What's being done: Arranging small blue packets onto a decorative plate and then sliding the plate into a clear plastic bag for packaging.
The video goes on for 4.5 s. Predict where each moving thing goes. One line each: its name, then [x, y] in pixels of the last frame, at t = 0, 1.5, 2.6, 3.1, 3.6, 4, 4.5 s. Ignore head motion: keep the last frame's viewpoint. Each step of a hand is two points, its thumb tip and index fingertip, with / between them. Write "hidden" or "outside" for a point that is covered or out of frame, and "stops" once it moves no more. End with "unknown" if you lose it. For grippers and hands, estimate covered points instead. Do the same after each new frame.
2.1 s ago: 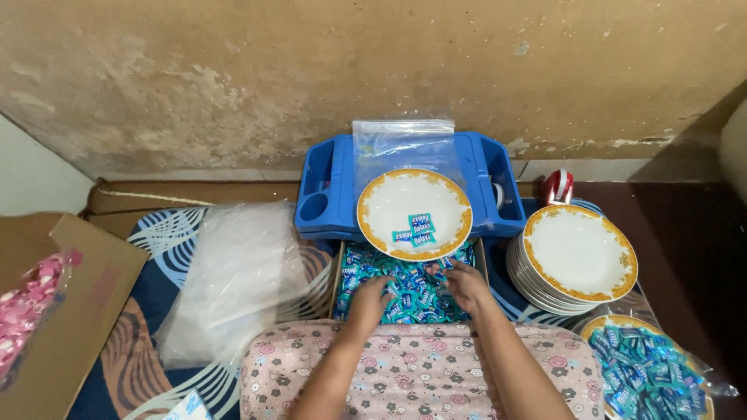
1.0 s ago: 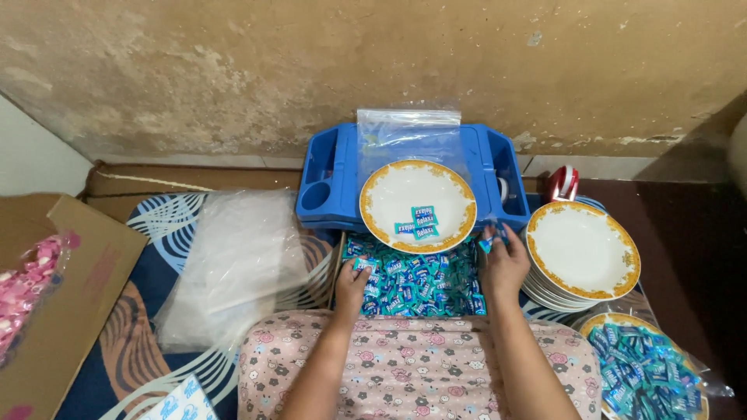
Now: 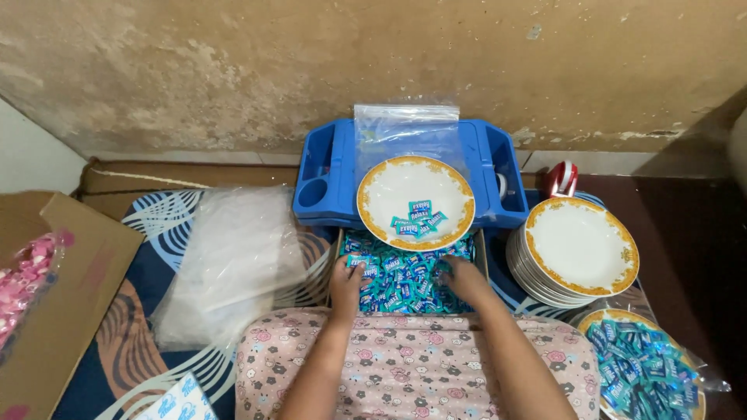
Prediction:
blue-green candy packet: [360, 262] [346, 245] [386, 215] stops
left hand: [362, 263]/[356, 254] [346, 249]/[341, 239] [365, 253]/[367, 246] [382, 274]/[375, 262] [372, 268]/[369, 253] stops
right hand: [444, 276]/[442, 258] [440, 253]/[440, 245] [443, 252]/[443, 244] [439, 254]/[439, 247] [444, 252]/[443, 245] [446, 252]/[444, 245] [450, 251]/[449, 245]

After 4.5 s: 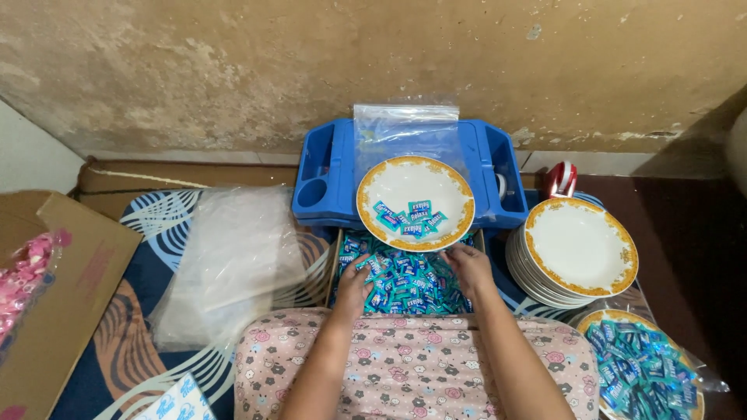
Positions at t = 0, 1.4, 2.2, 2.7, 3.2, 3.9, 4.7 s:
blue-green candy packet: [445, 257] [447, 216] stops
blue-green candy packet: [372, 265] [368, 260] [353, 259] [354, 258] [353, 251] [381, 223] [401, 218]
left hand: [370, 266]/[368, 252] [365, 268]/[363, 250] [352, 263]/[348, 249] [352, 264]/[347, 249] [352, 255]/[344, 237] [387, 224]/[386, 208] [379, 269]/[373, 264]
right hand: [450, 251]/[449, 244] [412, 280]/[414, 254] [436, 242]/[432, 239] [432, 254]/[431, 247] [432, 259]/[428, 253] [438, 256]/[433, 248] [441, 253]/[438, 245]

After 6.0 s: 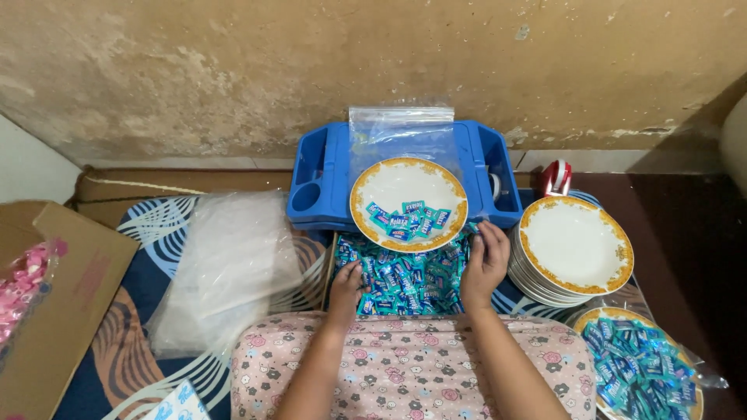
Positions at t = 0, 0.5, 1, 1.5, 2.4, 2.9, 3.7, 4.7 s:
blue-green candy packet: [473, 228] [438, 232] [429, 236] stops
blue-green candy packet: hidden hidden [356, 271] [359, 269] [342, 256] [385, 218] stops
blue-green candy packet: hidden hidden hidden hidden [416, 289] [417, 286] [421, 272] [483, 232]
left hand: [359, 266]/[361, 260] [361, 266]/[360, 257] [361, 274]/[354, 255] [364, 274]/[357, 258] [349, 255]/[346, 248] [367, 243]/[368, 226] [372, 278]/[363, 270] [361, 278]/[360, 269]
right hand: [480, 236]/[479, 222] [446, 244]/[431, 232] [423, 283]/[434, 258] [424, 270]/[422, 260] [412, 300]/[411, 293] [413, 294]/[411, 287] [414, 281]/[415, 273] [479, 238]/[483, 228]

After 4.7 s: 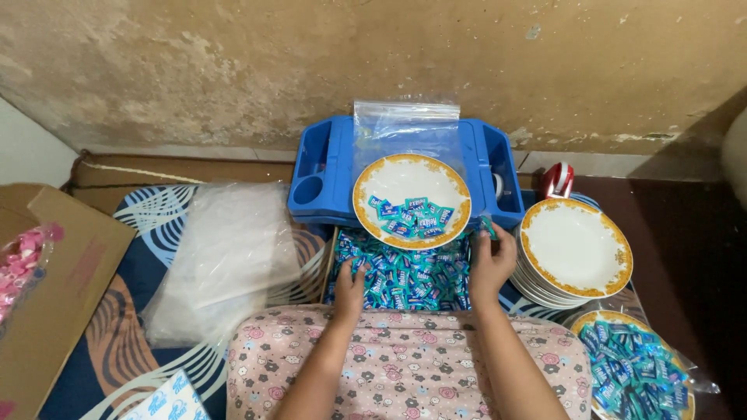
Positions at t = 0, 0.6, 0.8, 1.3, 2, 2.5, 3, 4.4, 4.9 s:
blue-green candy packet: [487, 226] [450, 225] [446, 217] [446, 217] [446, 217] [446, 217] [446, 217] hidden hidden
blue-green candy packet: [360, 265] [364, 269] [365, 268] [363, 267] [363, 263] [382, 224] hidden hidden hidden
left hand: [364, 269]/[363, 260] [371, 273]/[370, 260] [372, 272]/[370, 260] [370, 270]/[365, 260] [366, 270]/[365, 257] [378, 230]/[384, 219] [439, 237]/[429, 220] [436, 219]/[421, 197] [433, 214]/[415, 190]
right hand: [484, 232]/[489, 222] [456, 233]/[465, 224] [461, 233]/[458, 221] [406, 300]/[403, 267] [440, 246]/[437, 239] stops

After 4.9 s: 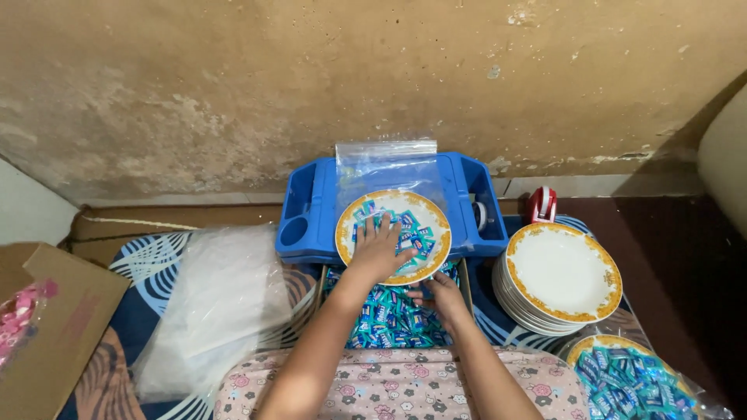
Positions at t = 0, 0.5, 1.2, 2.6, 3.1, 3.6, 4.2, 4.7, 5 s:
blue-green candy packet: hidden [425, 291] [431, 286] [386, 263] stops
blue-green candy packet: hidden hidden hidden hidden [367, 312] [350, 298] [328, 280] [383, 240] [383, 240]
left hand: [414, 249]/[396, 226] [436, 272]/[434, 256] [432, 271]/[407, 247] [366, 317]/[372, 311] [371, 318]/[372, 301] [359, 301]/[351, 290] [328, 283]/[322, 272] [362, 265]/[354, 252] [369, 312]/[374, 302]
right hand: [427, 281]/[423, 272] [426, 275]/[422, 271] [434, 279]/[433, 267] [401, 328]/[412, 295] [409, 304]/[416, 289] [420, 288]/[420, 278] [417, 288]/[415, 284] [421, 289]/[422, 277] [424, 285]/[427, 271]

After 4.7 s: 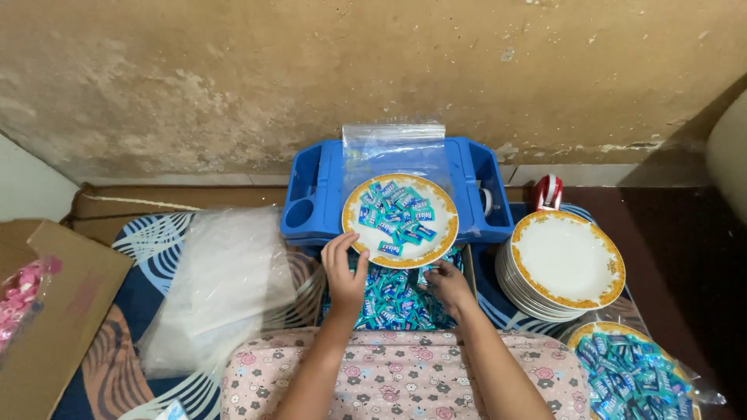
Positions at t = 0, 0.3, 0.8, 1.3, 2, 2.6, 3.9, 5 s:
blue-green candy packet: [427, 274] [432, 271] [434, 273] [438, 268] [457, 240] [429, 239] stops
blue-green candy packet: hidden hidden hidden [354, 285] [356, 289] [356, 290] [352, 282] [377, 233]
left hand: [367, 249]/[360, 235] [371, 296]/[376, 286] [375, 305]/[377, 297] [354, 284]/[358, 280] [362, 294]/[361, 277] [361, 291]/[358, 276] [348, 284]/[346, 271] [347, 258]/[356, 243]
right hand: [424, 274]/[425, 262] [428, 271]/[431, 256] [432, 273]/[434, 261] [446, 262]/[440, 257] [460, 249]/[462, 231] [460, 255]/[457, 249] [424, 275]/[423, 263] [433, 269]/[425, 260]

